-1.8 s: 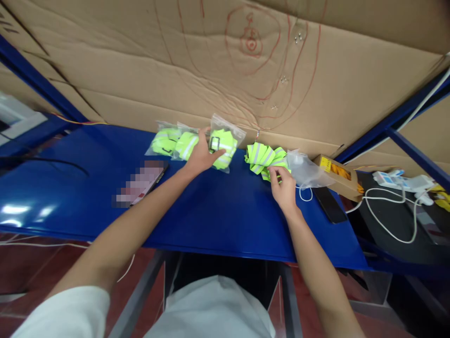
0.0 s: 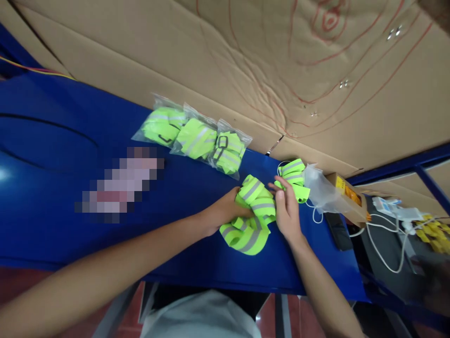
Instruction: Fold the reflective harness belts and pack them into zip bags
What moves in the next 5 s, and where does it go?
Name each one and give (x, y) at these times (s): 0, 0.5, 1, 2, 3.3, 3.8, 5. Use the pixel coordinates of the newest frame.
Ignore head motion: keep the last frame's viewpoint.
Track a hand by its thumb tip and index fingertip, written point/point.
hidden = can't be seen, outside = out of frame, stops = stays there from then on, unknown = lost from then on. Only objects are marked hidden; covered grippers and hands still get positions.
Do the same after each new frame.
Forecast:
neon reflective harness belt: (252, 214) (256, 218) (259, 233) (259, 241) (245, 250) (244, 255) (249, 196)
left hand: (258, 216)/(251, 196) (250, 218)/(247, 178) (254, 239)/(263, 227) (264, 313)/(268, 285) (246, 219)/(250, 211) (247, 222)/(250, 212) unknown
right hand: (277, 193)/(276, 178) (287, 187)/(290, 173) (272, 194)/(278, 174) (266, 198)/(270, 189) (252, 218)/(256, 202) (249, 222)/(255, 198) outside

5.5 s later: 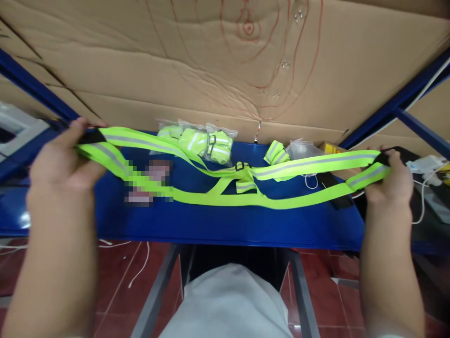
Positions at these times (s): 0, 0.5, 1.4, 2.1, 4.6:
neon reflective harness belt: (239, 180) (245, 188) (247, 190) (246, 190) (280, 187)
left hand: (88, 117)/(88, 128) (230, 174)/(248, 161) (231, 179)/(249, 162) (235, 181)/(254, 163) (183, 207)/(238, 207)
right hand: (387, 147)/(367, 151) (262, 178)/(248, 162) (266, 178)/(250, 164) (257, 178)/(248, 168) (366, 154)/(375, 144)

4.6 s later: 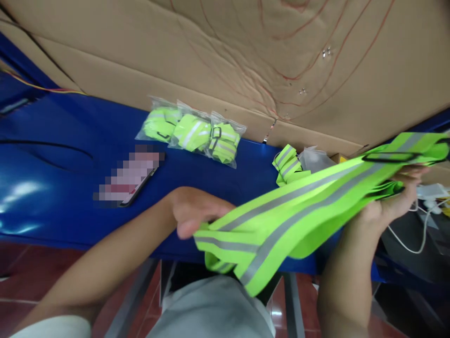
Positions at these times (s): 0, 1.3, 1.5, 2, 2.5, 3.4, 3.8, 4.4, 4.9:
neon reflective harness belt: (302, 211) (288, 212) (282, 214) (260, 203) (252, 204) (251, 213) (243, 221) (246, 225) (243, 220)
left hand: (177, 247)/(249, 234) (262, 200)/(273, 168) (271, 182)/(282, 185) (268, 197)/(267, 195) (268, 199)/(266, 182) (255, 164)/(269, 188) (261, 192)/(254, 172) (166, 178)/(156, 159) (267, 198)/(262, 170)
right hand: (403, 183)/(427, 175) (342, 168)/(306, 132) (312, 161)/(293, 140) (274, 187)/(265, 177) (259, 194)/(256, 179) (277, 196)/(264, 182) (259, 189)/(259, 175) (259, 188)/(260, 177) (267, 186)/(269, 171)

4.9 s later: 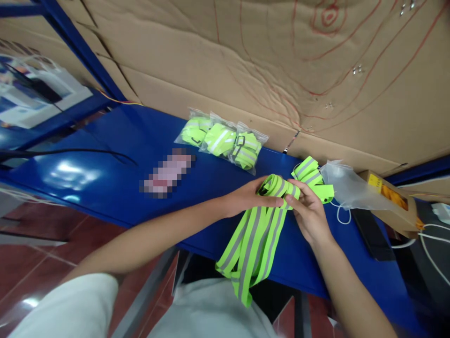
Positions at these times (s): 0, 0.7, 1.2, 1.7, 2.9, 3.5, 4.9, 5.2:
neon reflective harness belt: (259, 225) (258, 228) (261, 227) (261, 225) (263, 219) (268, 213) (272, 215) (272, 219)
left hand: (285, 207)/(281, 179) (271, 186)/(284, 207) (280, 206)/(287, 202) (275, 198)/(283, 206) (278, 213)/(287, 212) (279, 208)/(282, 207) (276, 222)/(279, 212) (281, 225)/(283, 204)
right hand: (285, 196)/(288, 181) (282, 206)/(282, 201) (283, 198)/(278, 190) (274, 206)/(276, 192) (286, 213)/(274, 205) (278, 205)/(277, 193) (284, 209)/(277, 184) (274, 214)/(272, 196)

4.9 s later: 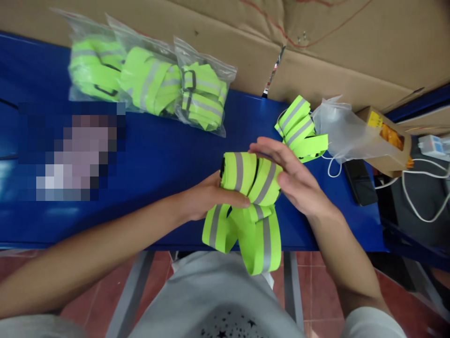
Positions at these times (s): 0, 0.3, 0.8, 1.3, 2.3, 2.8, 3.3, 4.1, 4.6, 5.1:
neon reflective harness belt: (249, 197) (250, 200) (246, 195) (252, 190) (243, 179) (244, 175) (238, 164) (228, 155) (206, 124) (238, 163)
clear zip bag: (345, 131) (345, 131) (345, 131) (345, 131) (345, 131) (345, 131) (352, 122) (298, 125) (258, 137) (256, 142)
left hand: (255, 207)/(259, 187) (261, 211)/(265, 173) (262, 213)/(271, 198) (260, 197)/(267, 188) (256, 196)/(255, 145) (264, 193)/(247, 151) (251, 166)/(245, 148) (241, 154)/(234, 137) (211, 118)/(216, 116) (251, 170)/(238, 152)
right hand: (264, 188)/(253, 149) (252, 194)/(249, 167) (253, 184)/(248, 162) (249, 188)/(250, 160) (267, 178)/(238, 163) (255, 174)/(248, 144) (339, 90)/(311, 102) (302, 145)/(294, 136) (248, 170)/(246, 165) (269, 157)/(263, 144)

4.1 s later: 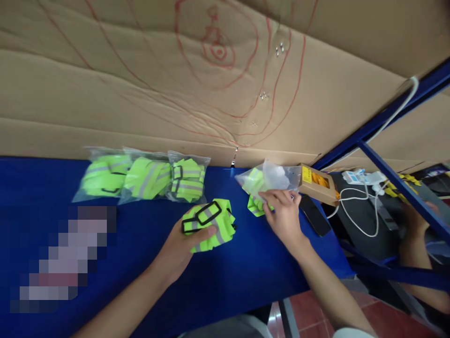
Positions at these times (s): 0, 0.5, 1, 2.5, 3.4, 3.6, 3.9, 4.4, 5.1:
neon reflective harness belt: (210, 225) (193, 208) (218, 229) (207, 215) (223, 215) (230, 210) (232, 208) stops
clear zip bag: (260, 182) (234, 195) (232, 201) (226, 198) (243, 199) (250, 194) (255, 192) (250, 184) (247, 201)
left hand: (218, 226)/(213, 207) (196, 208)/(199, 197) (227, 233)/(217, 218) (213, 212)/(198, 206) (216, 232)/(209, 205) (220, 226)/(211, 203) (216, 219)/(212, 208) (218, 222)/(216, 214) (215, 224)/(222, 217)
right hand: (262, 201)/(256, 195) (227, 229)/(225, 224) (240, 216)/(235, 209) (224, 235)/(223, 243) (220, 230)/(218, 219) (224, 225)/(224, 213) (222, 229)/(224, 215) (223, 228)/(221, 217) (219, 235)/(215, 221)

